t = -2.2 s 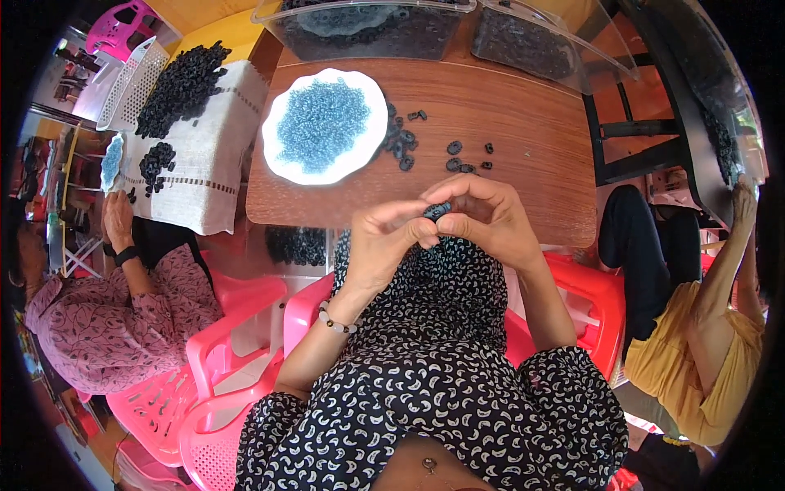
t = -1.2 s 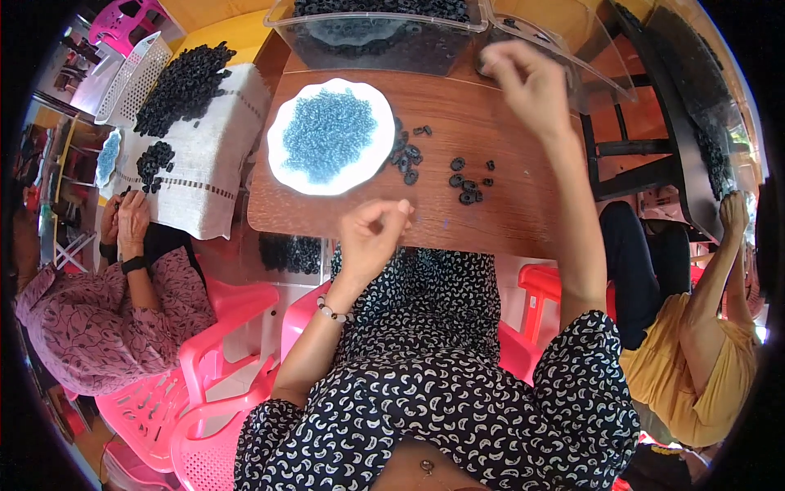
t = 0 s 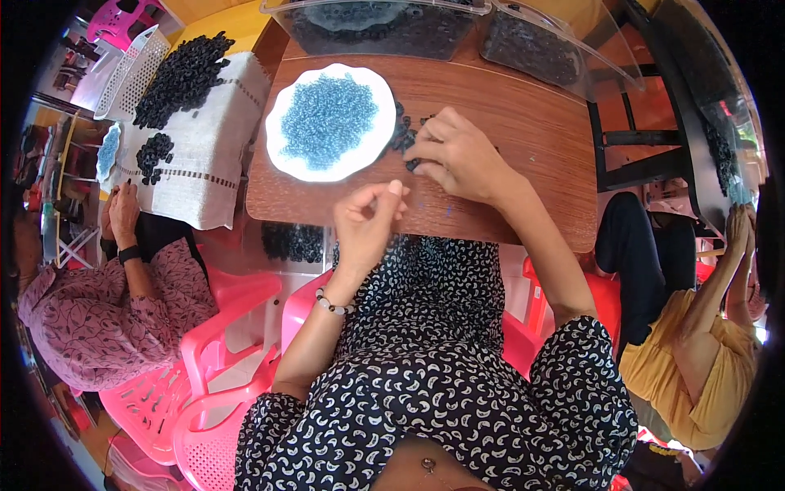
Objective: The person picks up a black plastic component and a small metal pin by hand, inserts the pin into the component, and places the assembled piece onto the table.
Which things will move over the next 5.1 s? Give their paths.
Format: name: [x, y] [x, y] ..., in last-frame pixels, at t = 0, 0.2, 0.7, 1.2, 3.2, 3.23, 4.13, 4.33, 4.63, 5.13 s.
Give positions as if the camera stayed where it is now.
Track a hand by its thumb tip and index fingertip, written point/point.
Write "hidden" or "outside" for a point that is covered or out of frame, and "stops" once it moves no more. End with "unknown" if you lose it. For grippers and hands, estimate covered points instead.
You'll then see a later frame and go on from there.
black oval plastic housing: [412, 164] [412, 163] [384, 178] [361, 182] [400, 194] [401, 194] [407, 194] [418, 198] [426, 202] [433, 214]
small black pin insert: [422, 119] [422, 119] [422, 119] [422, 119] [422, 119] [422, 119] [444, 173] [450, 187] [458, 211] [451, 217]
left hand: [397, 186]/[407, 192] [394, 181]/[398, 174] [374, 180]/[379, 170] [348, 183]/[355, 172] [388, 198]/[404, 187] [387, 197]/[404, 187] [392, 194]/[409, 185] [405, 198]/[421, 188] [414, 203]/[431, 193] [429, 218]/[440, 202]
right hand: [423, 168]/[418, 159] [421, 171]/[417, 157] [403, 170]/[396, 152] [365, 144]/[370, 139] [450, 131]/[453, 127] [449, 126]/[452, 121] [456, 157]/[451, 147] [449, 199]/[440, 189] [463, 210]/[454, 196] [459, 221]/[453, 210]

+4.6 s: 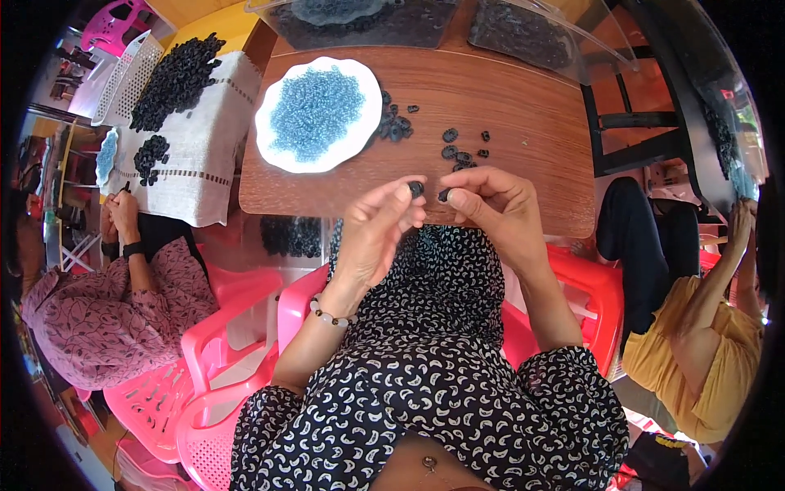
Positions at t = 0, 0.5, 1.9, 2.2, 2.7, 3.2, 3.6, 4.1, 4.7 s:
black oval plastic housing: [415, 189] [422, 200] [434, 227] [429, 223] [427, 223] [433, 214] [439, 218] [435, 222] [433, 226]
small black pin insert: [444, 195] [437, 201] [445, 226] [440, 222] [442, 217] [444, 213] [450, 219] [446, 222] hidden
left hand: [401, 189]/[419, 180] [416, 203]/[428, 188] [428, 227]/[441, 211] [425, 224]/[433, 209] [428, 227]/[432, 211] [436, 220]/[440, 202] [442, 225]/[446, 208] [439, 228]/[440, 212] [434, 229]/[436, 218]
right hand: [450, 194]/[441, 181] [446, 205]/[440, 194] [452, 235]/[454, 229] [449, 227]/[446, 218] [445, 224]/[448, 225] [455, 214]/[450, 204] [456, 222]/[450, 215] [454, 223]/[450, 218] [446, 226]/[448, 223]

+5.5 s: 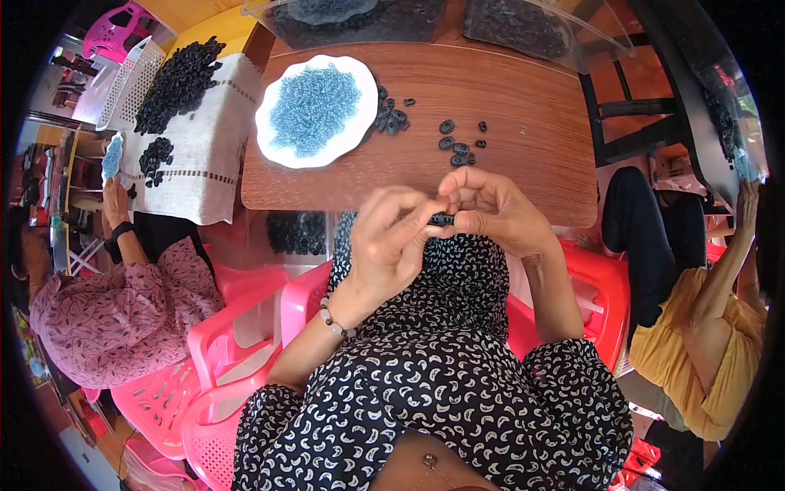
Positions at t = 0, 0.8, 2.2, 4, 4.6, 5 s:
black oval plastic housing: [439, 220] [440, 220] outside hidden hidden hidden
black oval plastic housing: [446, 126] [446, 126] [446, 126] [388, 174] [367, 177] [370, 175]
left hand: [434, 225]/[444, 203] [441, 227]/[442, 205] [401, 164]/[398, 186] [397, 177]/[387, 158] [376, 177]/[368, 163] [379, 177]/[370, 163]
right hand: [455, 218]/[437, 197] [459, 210]/[415, 213] outside [391, 168]/[398, 159] [313, 135]/[301, 112] [315, 125]/[310, 114]

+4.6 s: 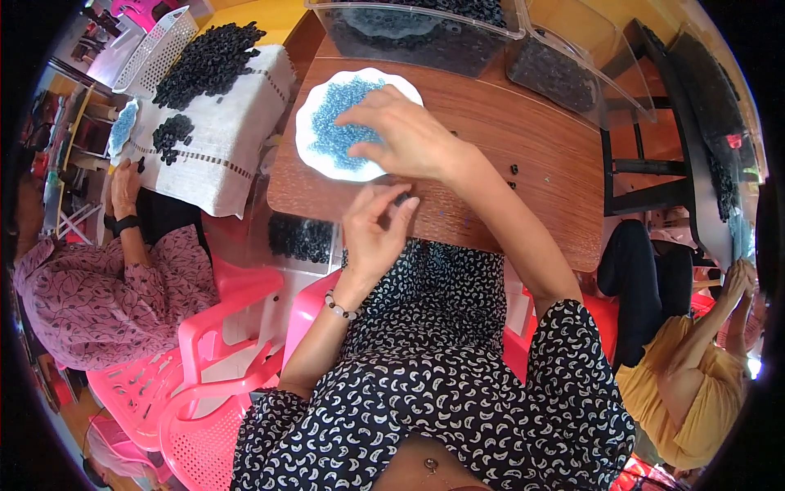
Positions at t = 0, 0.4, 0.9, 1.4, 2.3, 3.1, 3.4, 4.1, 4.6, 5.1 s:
black oval plastic housing: [401, 199] [403, 197] [395, 182] [401, 185] [431, 213] [429, 212] [431, 211] [445, 219] [447, 225] [448, 233]
small black pin insert: [514, 169] [514, 169] [514, 169] [514, 169] hidden hidden hidden [461, 218] [457, 223] hidden
left hand: [413, 202]/[407, 186] [415, 202]/[408, 187] [405, 192]/[398, 173] [409, 197]/[402, 169] [436, 224]/[434, 204] [438, 225]/[433, 204] [437, 225]/[435, 205] [449, 229]/[450, 200] [446, 235]/[452, 214] [448, 240]/[453, 226]
right hand: [358, 148]/[349, 121] [358, 137]/[355, 125] [379, 119]/[386, 109] [416, 181]/[419, 169] [515, 163]/[514, 155] [516, 169]/[516, 160] [520, 160]/[521, 150] [471, 219]/[466, 210] [465, 225]/[467, 219] [463, 236]/[466, 231]

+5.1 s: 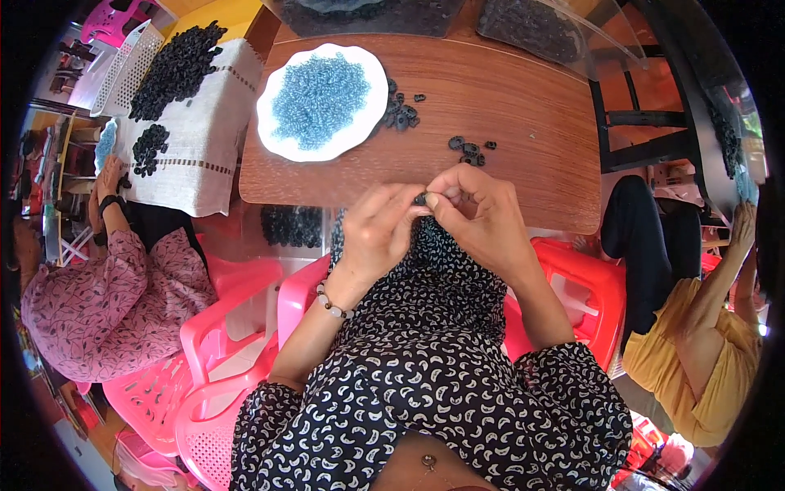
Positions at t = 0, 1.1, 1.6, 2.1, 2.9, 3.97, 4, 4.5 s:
black oval plastic housing: [420, 199] [445, 229] [442, 227] [432, 201] outside hidden hidden hidden
black oval plastic housing: [470, 149] [470, 149] [470, 149] [470, 149] [470, 149] [470, 149] [470, 149] [449, 129]
left hand: [419, 206]/[421, 189] [437, 234]/[445, 209] [437, 237]/[444, 211] [438, 224]/[428, 191] [396, 158]/[390, 179] [398, 158]/[382, 182] [398, 159]/[382, 182] [403, 161]/[394, 167]
right hand: [432, 199]/[436, 193] [457, 232]/[411, 215] [455, 224]/[413, 222] [466, 175]/[442, 192] outside [472, 148]/[470, 130] [471, 147]/[469, 130] [459, 134]/[461, 126]

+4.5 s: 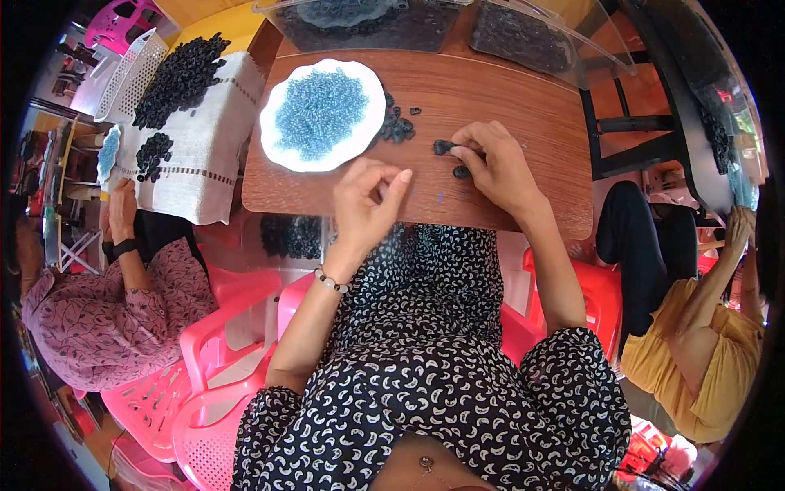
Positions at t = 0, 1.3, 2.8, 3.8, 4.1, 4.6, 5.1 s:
black oval plastic housing: [450, 146] [349, 176] hidden [401, 190] [424, 207] [463, 230] [451, 218]
left hand: [406, 176]/[397, 182] [375, 176]/[374, 162] [320, 116]/[318, 115] [407, 188]/[394, 148] [416, 204]/[412, 169] [445, 234]/[456, 217] [436, 224]/[446, 210]
right hand: [459, 150]/[461, 141] [352, 102]/[349, 93] [341, 99]/[344, 94] [422, 186]/[416, 168] [434, 212]/[428, 192] [464, 236]/[461, 219] [489, 163]/[490, 152]

